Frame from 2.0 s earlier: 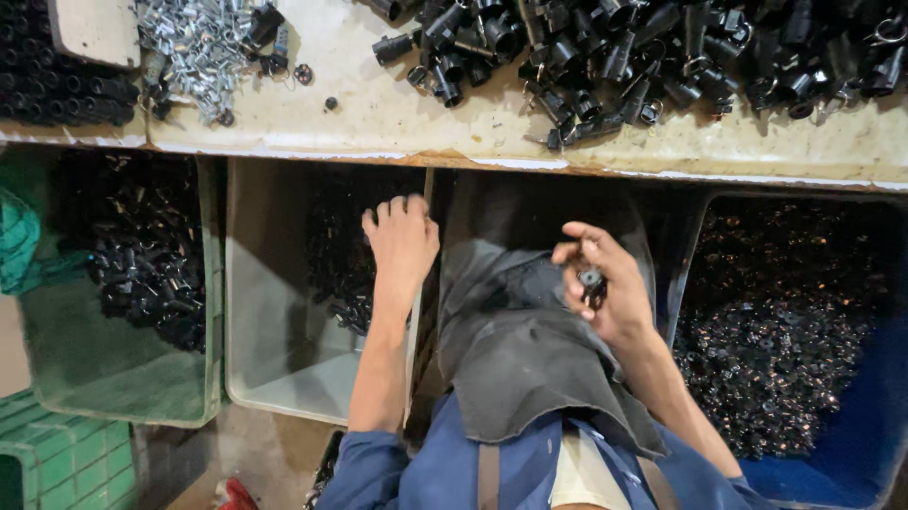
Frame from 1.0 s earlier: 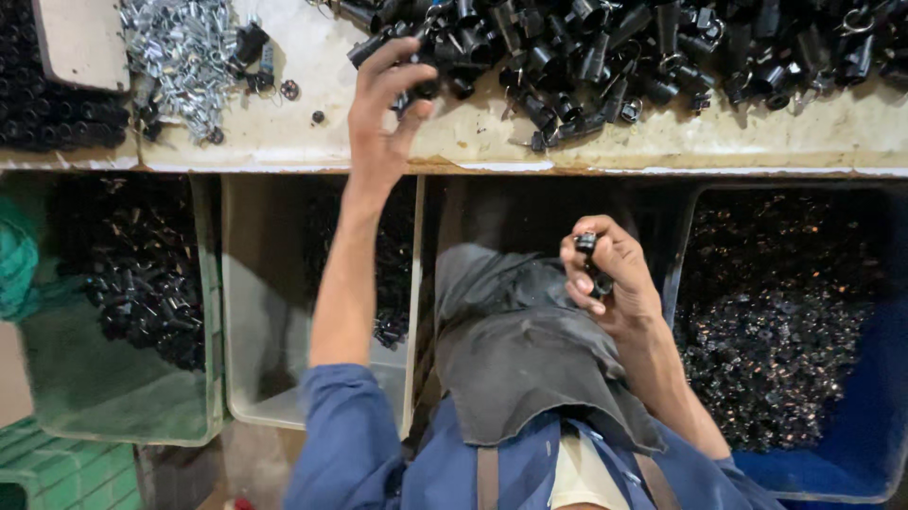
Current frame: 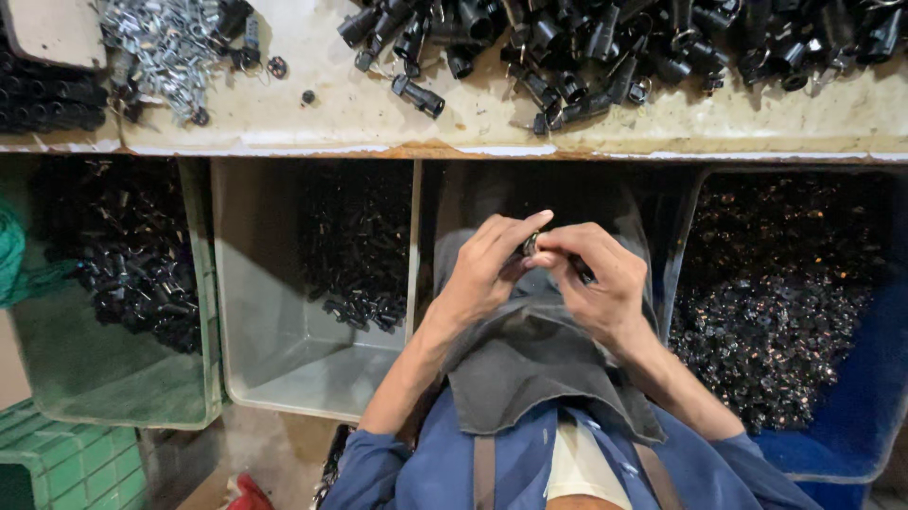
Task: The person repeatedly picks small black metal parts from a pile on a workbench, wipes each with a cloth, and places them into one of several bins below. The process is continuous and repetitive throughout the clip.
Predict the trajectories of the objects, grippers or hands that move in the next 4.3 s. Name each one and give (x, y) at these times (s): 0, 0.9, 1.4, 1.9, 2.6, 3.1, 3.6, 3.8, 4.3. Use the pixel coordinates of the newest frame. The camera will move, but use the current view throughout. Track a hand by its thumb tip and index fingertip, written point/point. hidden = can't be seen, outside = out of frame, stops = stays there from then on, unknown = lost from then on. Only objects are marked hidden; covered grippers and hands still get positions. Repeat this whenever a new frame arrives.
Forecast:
first handful of small black switch inserts: (579, 265) (575, 255) (585, 257) (580, 258) (564, 253) (561, 273) (611, 251) (575, 245) (588, 256)
black lock housing: (418, 96) (418, 96) (422, 95) (529, 231) (524, 241) hidden hidden hidden hidden
black lock housing: (583, 109) (583, 109) (583, 109) (583, 109) (583, 109) (583, 109) (527, 166) (541, 231) (540, 244)
left hand: (530, 260)/(544, 214) (415, 203)/(425, 208) (437, 105)/(427, 66) (541, 249)/(539, 206) (538, 250)/(534, 201) (469, 198)/(473, 180) (520, 179)/(537, 147) (548, 250)/(555, 211) (550, 255)/(553, 197)
right hand: (545, 254)/(549, 241) (571, 230)/(561, 211) (588, 225)/(571, 198) (576, 224)/(561, 210) (546, 234)/(550, 236) (559, 242)/(540, 238) (629, 230)/(615, 217) (581, 232)/(579, 223) (561, 237)/(566, 231)

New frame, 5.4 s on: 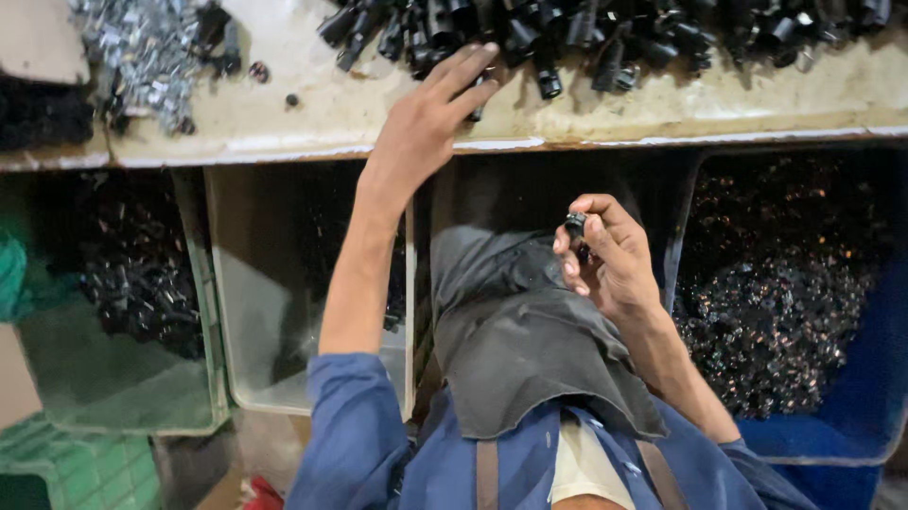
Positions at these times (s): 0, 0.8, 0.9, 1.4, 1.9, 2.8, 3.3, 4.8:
first handful of small black switch inserts: (579, 237) (587, 261) (599, 258) (578, 259) (574, 234) (591, 256) (560, 235) (555, 248)
black lock housing: (478, 93) (532, 242) (538, 247) (524, 250) hidden hidden hidden hidden
black lock housing: (548, 79) (548, 79) (548, 79) (548, 79) (548, 79) (537, 250) hidden hidden
black lock housing: (607, 68) (607, 68) (607, 68) (607, 68) (607, 68) (607, 68) (607, 68) (535, 248)
left hand: (466, 122)/(488, 90) (534, 256)/(540, 217) (539, 259)/(549, 217) (532, 263)/(538, 229) (500, 145)/(529, 116) (548, 258)/(556, 198) (415, 211)/(416, 209) (543, 261)/(549, 196)
right hand: (598, 218)/(578, 211) (556, 245)/(571, 228) (552, 252)/(557, 234) (542, 249)/(538, 243) (579, 220)/(561, 200) (555, 245)/(555, 232) (566, 240)/(556, 220) (541, 242)/(541, 236)

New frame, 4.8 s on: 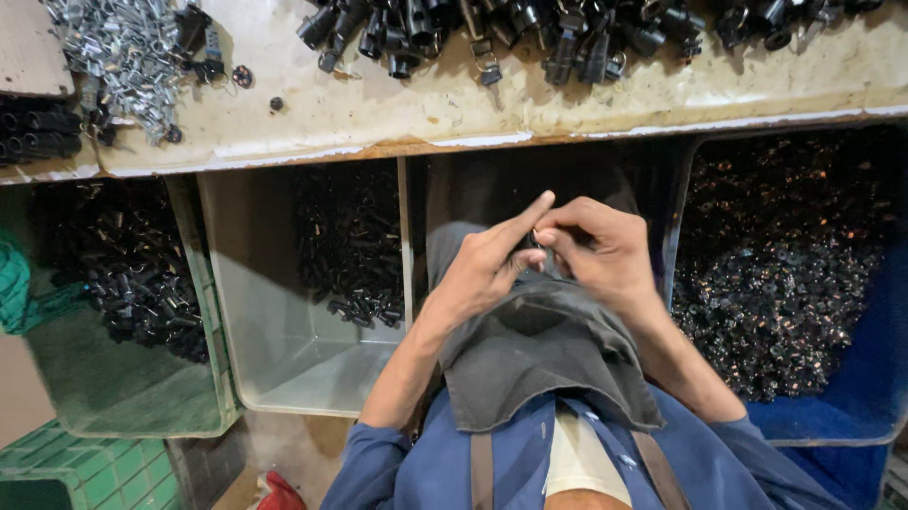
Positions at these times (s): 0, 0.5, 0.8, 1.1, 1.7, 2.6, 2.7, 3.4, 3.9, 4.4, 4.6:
second handful of small black switch inserts: hidden hidden hidden hidden hidden hidden hidden (700, 194) (609, 235) (585, 232) (575, 252)
black lock housing: hidden hidden hidden hidden hidden outside (546, 41) (558, 219) (555, 224) hidden hidden
left hand: (539, 254)/(543, 189) (414, 220)/(423, 224) (498, 182)/(508, 164) (659, 34)/outside (564, 106)/(582, 67) (578, 25)/outside (546, 58)/(565, 11) (571, 233)/(572, 199) (564, 235)/(572, 186) (495, 220)/(499, 221) (391, 202)/(392, 195)
right hand: (536, 235)/(536, 230) (604, 198)/(602, 181) (679, 202)/(691, 213) (669, 205)/(667, 224) (694, 184)/(656, 209) (698, 187)/(714, 169) (704, 178)/(717, 156) (744, 154)/(706, 147) (573, 226)/(586, 209) (587, 200)/(570, 192) (581, 212)/(560, 207)

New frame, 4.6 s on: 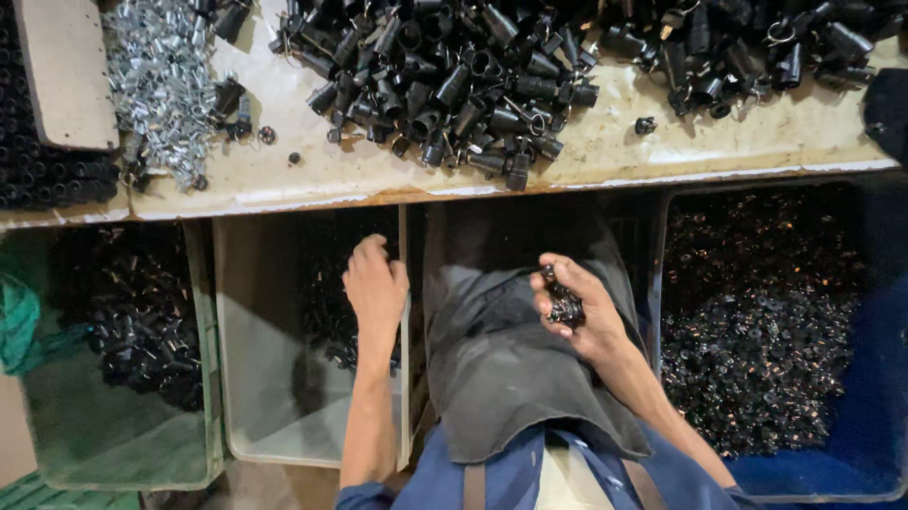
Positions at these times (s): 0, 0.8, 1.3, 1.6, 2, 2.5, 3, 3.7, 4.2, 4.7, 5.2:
second handful of small black switch inserts: (562, 300) (572, 300) (571, 294) (545, 308) (557, 307) (596, 293) (585, 289) (558, 272) (549, 274) (559, 296) (607, 284)
black lock housing: (488, 162) (516, 268) (527, 280) hidden hidden hidden hidden hidden hidden hidden hidden
black lock housing: (518, 171) (518, 171) (518, 171) (518, 171) (518, 171) (517, 253) (527, 277) (517, 264) (511, 269) hidden hidden
black lock housing: (546, 147) (546, 147) (546, 147) (546, 147) (546, 147) (546, 147) (546, 147) (546, 147) (546, 147) (546, 147) (505, 149)
left hand: (393, 253)/(394, 247) (532, 283)/(527, 250) (540, 287)/(535, 234) (489, 289)/(494, 283) (465, 237)/(483, 204) (536, 264)/(530, 236) (543, 292)/(546, 240) (530, 274)/(525, 233) (525, 277)/(517, 236) (400, 254)/(392, 249) (514, 168)/(517, 134)
right hand: (566, 263)/(547, 259) (562, 278)/(561, 261) (539, 271)/(545, 263) (549, 267)/(538, 257) (555, 274)/(538, 272) (603, 262)/(589, 243) (543, 277)/(549, 265) (532, 255)/(537, 260) (523, 257)/(529, 260) (558, 260)/(543, 254) (618, 251)/(600, 235)

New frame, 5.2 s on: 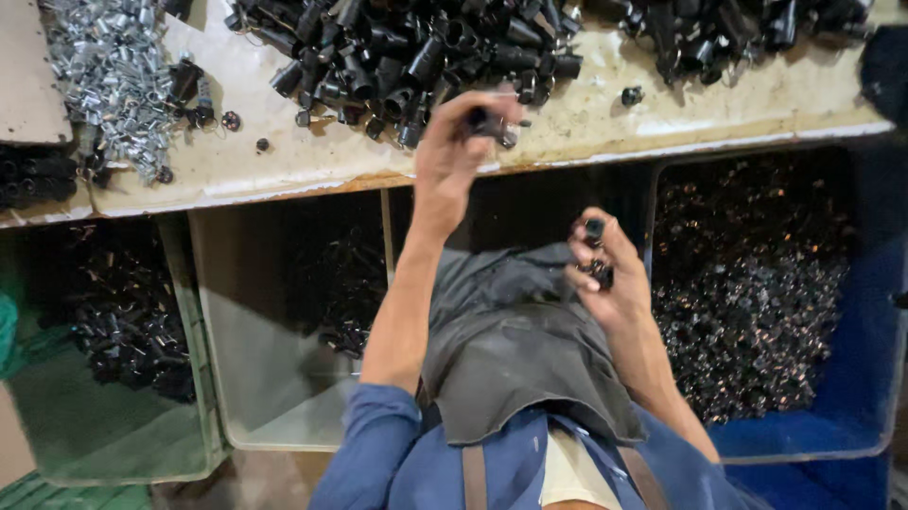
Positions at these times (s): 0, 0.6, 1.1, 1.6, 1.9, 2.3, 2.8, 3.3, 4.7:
second handful of small black switch inserts: (597, 259) (565, 270) (548, 282) (584, 270) (568, 265) (561, 269) (542, 271) (573, 273) (590, 248)
black lock housing: (485, 123) (513, 261) hidden hidden hidden hidden hidden hidden hidden
black lock housing: hidden (508, 119) (508, 119) (504, 142) (505, 239) (512, 259) (499, 263) hidden hidden
left hand: (497, 143)/(498, 106) (524, 269)/(527, 212) (392, 237)/(390, 232) (518, 163)/(501, 132) (523, 253)/(515, 221) (521, 269)/(522, 226) (514, 270)/(504, 230) (427, 218)/(423, 206) (316, 85)/(283, 36)
right hand: (607, 225)/(588, 209) (532, 250)/(532, 239) (548, 247)/(528, 238) (588, 233)/(571, 226) (555, 245)/(556, 234) (521, 251)/(524, 241) (511, 250)/(514, 249) (563, 232)/(555, 227) (586, 220)/(577, 204)

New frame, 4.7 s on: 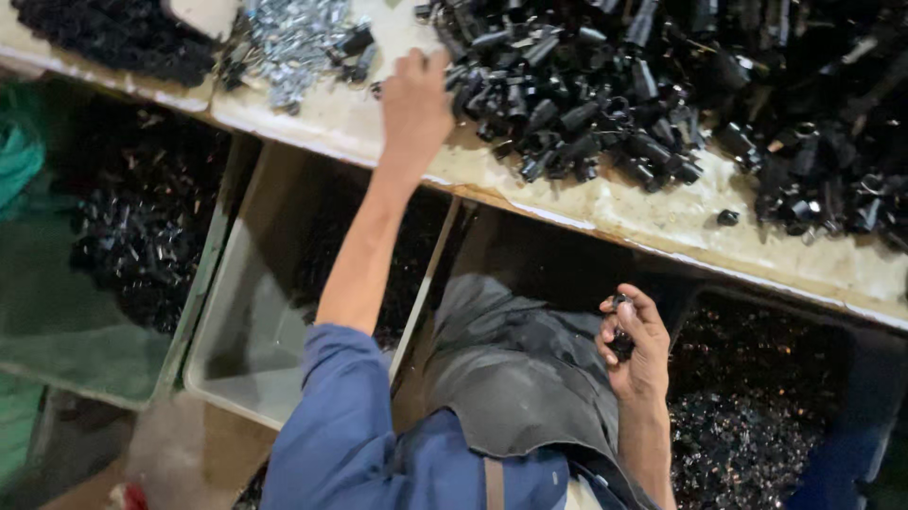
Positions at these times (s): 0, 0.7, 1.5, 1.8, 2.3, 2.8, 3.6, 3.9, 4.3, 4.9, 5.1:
second handful of small black switch inserts: (621, 333) (626, 346) (580, 335) (600, 314) (628, 334) (601, 343) (609, 330) (612, 320) (624, 347) (591, 331) (593, 316)
black lock housing: hidden (460, 96) (460, 96) (455, 92) (572, 315) (564, 321) hidden hidden hidden hidden hidden
black lock housing: hidden (538, 169) (538, 169) (538, 169) (538, 169) (538, 169) (534, 166) (560, 254) (578, 321) hidden hidden
left hand: (447, 94)/(444, 44) (564, 320)/(597, 275) (431, 201)/(430, 202) (452, 97)/(448, 62) (576, 338)/(593, 293) (566, 332)/(587, 284) (531, 183)/(520, 155) (574, 269)/(582, 244) (582, 338)/(611, 288) (494, 256)/(513, 237) (575, 165)/(602, 153)
right hand: (627, 307)/(623, 290) (595, 315)/(605, 306) (586, 311)/(567, 304) (607, 310)/(600, 288) (603, 317)/(608, 311) (584, 316)/(585, 314) (597, 315)/(610, 310) (619, 320)/(622, 292) (595, 321)/(600, 312) (597, 307)/(585, 297) (605, 313)/(600, 290)

